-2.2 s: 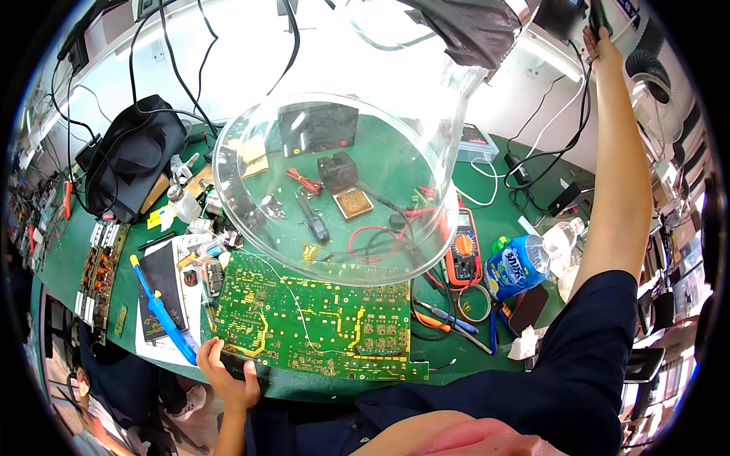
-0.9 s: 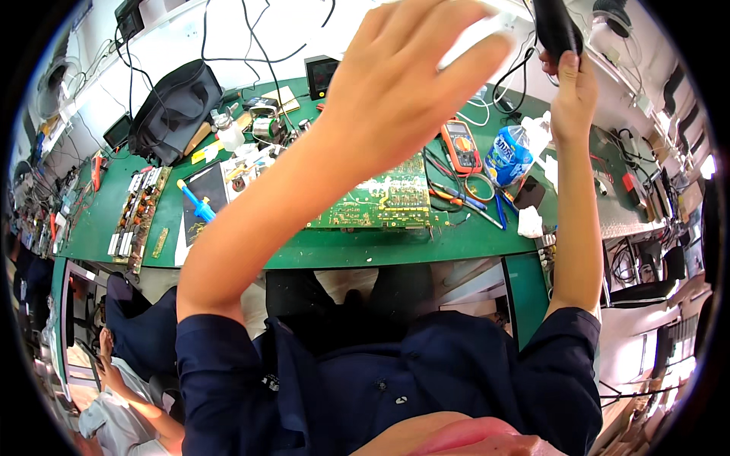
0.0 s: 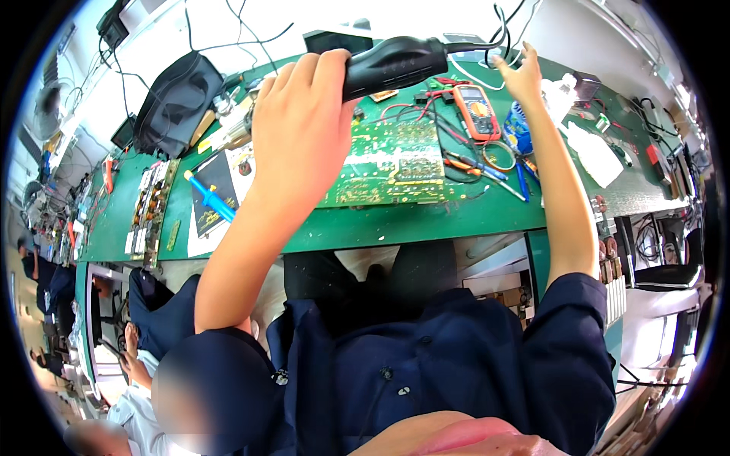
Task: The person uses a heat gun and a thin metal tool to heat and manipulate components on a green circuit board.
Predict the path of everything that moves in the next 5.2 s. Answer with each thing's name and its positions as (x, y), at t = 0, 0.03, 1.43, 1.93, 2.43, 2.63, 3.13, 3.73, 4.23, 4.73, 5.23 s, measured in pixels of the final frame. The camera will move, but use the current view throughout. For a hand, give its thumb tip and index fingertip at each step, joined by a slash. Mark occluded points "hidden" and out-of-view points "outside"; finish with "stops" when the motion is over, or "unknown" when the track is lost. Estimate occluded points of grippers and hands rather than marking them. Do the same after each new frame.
black heat gun: (354, 76) (353, 79) (266, 124) (288, 136) (294, 116) (293, 123) (298, 121) (298, 119) (324, 124) (352, 137) (363, 138)
thin silver metal tool: (502, 185) (502, 185) (502, 185) (502, 185) (502, 185) (504, 187) (514, 195) (527, 149) (485, 138) (483, 153) (480, 151)
left hand: (346, 97)/(345, 61) (346, 99)/(345, 63) (278, 106)/(271, 95) (275, 120)/(266, 110) (254, 99)/(263, 97) (251, 108)/(258, 101) (233, 113)/(264, 101) (233, 118)/(276, 101) (274, 121)/(307, 109) (302, 122)/(326, 111) (337, 116)/(348, 110)
right hand: (493, 57)/(526, 44) (493, 57)/(522, 43) (560, 49)/(518, 39) (505, 91)/(488, 88) (492, 167)/(489, 163) (504, 164)/(504, 158) (522, 201)/(526, 195) (541, 156)/(535, 149) (503, 132)/(492, 127) (489, 140)/(485, 137) (492, 137)/(483, 138)

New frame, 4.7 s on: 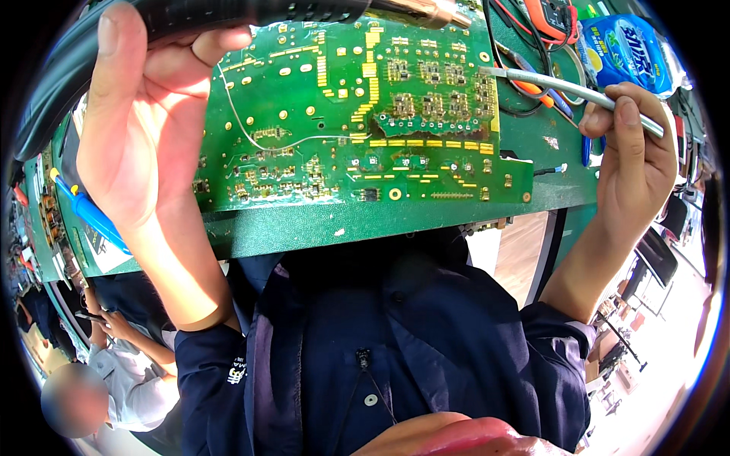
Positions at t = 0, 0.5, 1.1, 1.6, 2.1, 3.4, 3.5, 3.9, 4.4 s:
black heat gun: (245, 9) (264, 18) (277, 25) (281, 28) hidden hidden hidden (282, 25) (286, 28)
thin silver metal tool: (582, 92) (572, 78) (566, 73) (567, 74) (564, 76) (561, 74) (559, 79) (570, 81) (563, 90)
left hand: (76, 70)/outside (125, 5)/outside outside unknown
right hand: (623, 102)/(606, 78) (623, 93)/(594, 69) (617, 89)/(589, 64) (612, 91)/(594, 67) (604, 88)/(602, 72) (592, 76)/(583, 64) (582, 79)/(572, 69) (603, 93)/(595, 76) (591, 104)/(583, 92)

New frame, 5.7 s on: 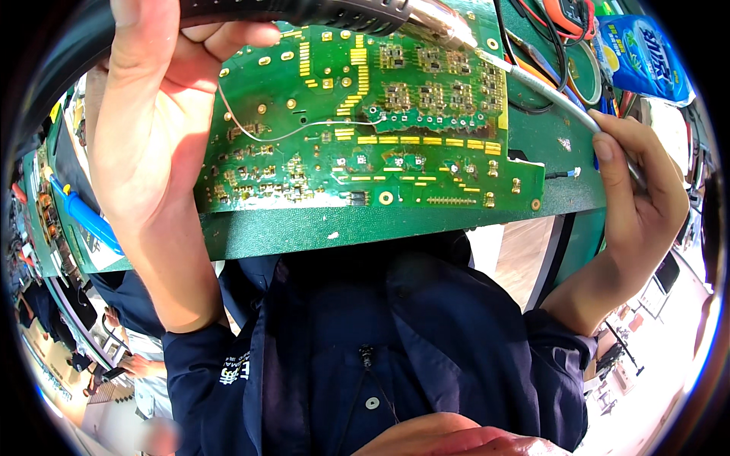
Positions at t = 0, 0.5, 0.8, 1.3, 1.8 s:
black heat gun: (279, 9) (277, 11) (282, 12) (295, 15) (283, 13)
thin silver metal tool: (573, 109) (577, 100) (576, 85) (575, 88) (608, 64)
right hand: (602, 137)/(597, 119) (608, 122)/(603, 100) (605, 104)/(598, 82) (604, 107)/(598, 90) (648, 97)/(629, 70)

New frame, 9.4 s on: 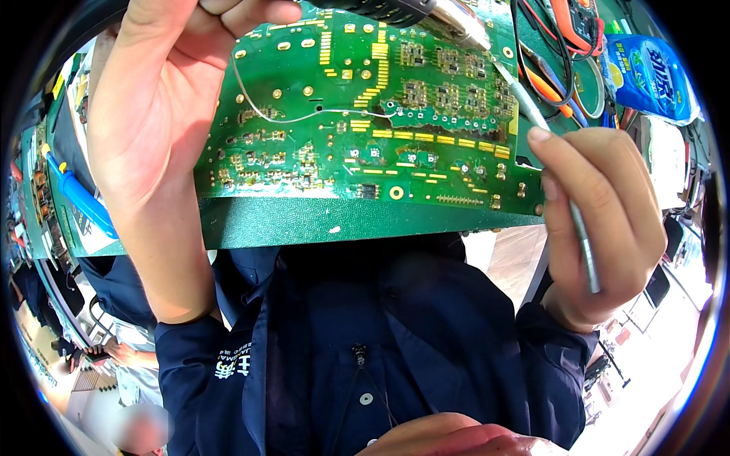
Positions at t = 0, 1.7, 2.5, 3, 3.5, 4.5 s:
black heat gun: (342, 3) (357, 1) outside outside (385, 6) (388, 8)
thin silver metal tool: (557, 160) (516, 5) (510, 4) (640, 49) (606, 36) (603, 47)
right hand: (555, 167)/(549, 134) outside outside (624, 42)/(589, 10) (595, 46)/(562, 24) (601, 61)/(567, 32)

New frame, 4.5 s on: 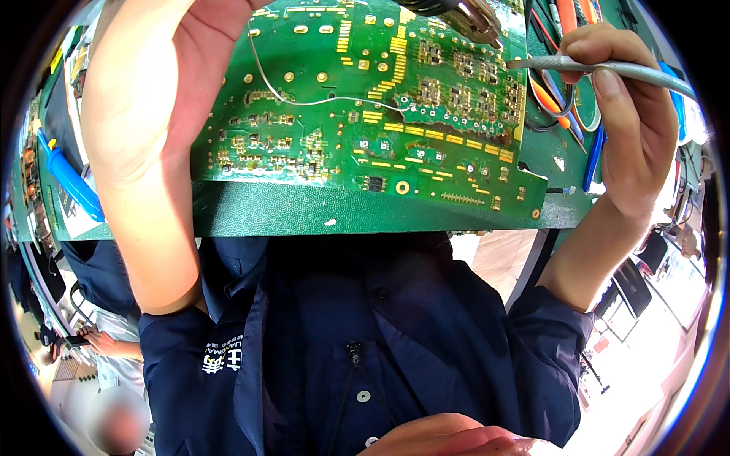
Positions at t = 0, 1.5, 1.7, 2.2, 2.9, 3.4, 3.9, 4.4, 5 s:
black heat gun: (416, 5) outside outside outside outside outside outside outside outside
thin silver metal tool: (610, 67) (592, 140) (579, 158) (559, 162) (612, 62) (558, 33) (552, 29) (551, 23) (545, 19)
right hand: (606, 80)/(578, 50) (568, 125)/(566, 93) (554, 133)/(561, 106) (543, 138)/(554, 105) (625, 74)/(594, 41) (575, 14)/(556, 10) (576, 14)/(549, 7) (574, 6)/(541, 0) outside

